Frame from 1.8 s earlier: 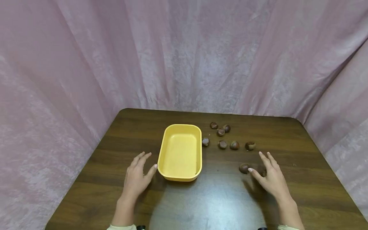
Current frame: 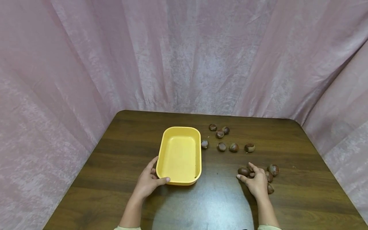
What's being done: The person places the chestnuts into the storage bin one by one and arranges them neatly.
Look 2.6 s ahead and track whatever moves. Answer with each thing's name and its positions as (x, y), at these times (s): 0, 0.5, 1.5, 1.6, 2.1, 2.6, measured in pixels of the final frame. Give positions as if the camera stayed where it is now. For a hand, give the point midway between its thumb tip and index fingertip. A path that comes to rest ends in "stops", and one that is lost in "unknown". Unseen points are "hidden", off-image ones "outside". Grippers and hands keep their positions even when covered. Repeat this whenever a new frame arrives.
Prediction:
brown chestnut: (243, 171) (244, 171) (237, 160) (235, 157) (223, 148) (215, 142)
right hand: (242, 168) (241, 169) (234, 156) (232, 154) (224, 148) (212, 141)

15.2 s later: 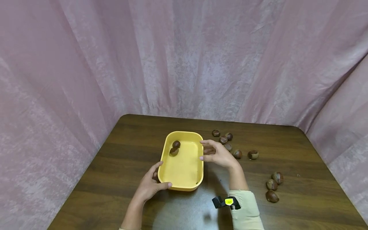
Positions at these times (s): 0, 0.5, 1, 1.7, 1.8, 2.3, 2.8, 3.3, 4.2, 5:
brown chestnut: (237, 154) (237, 154) (237, 154) (237, 154) (237, 154) (237, 154) (237, 154) (238, 154) (232, 157) (216, 151)
right hand: (198, 149) (209, 150) (219, 151) (231, 153) (233, 153) (239, 153) (236, 151) (235, 152) (229, 156) (212, 152)

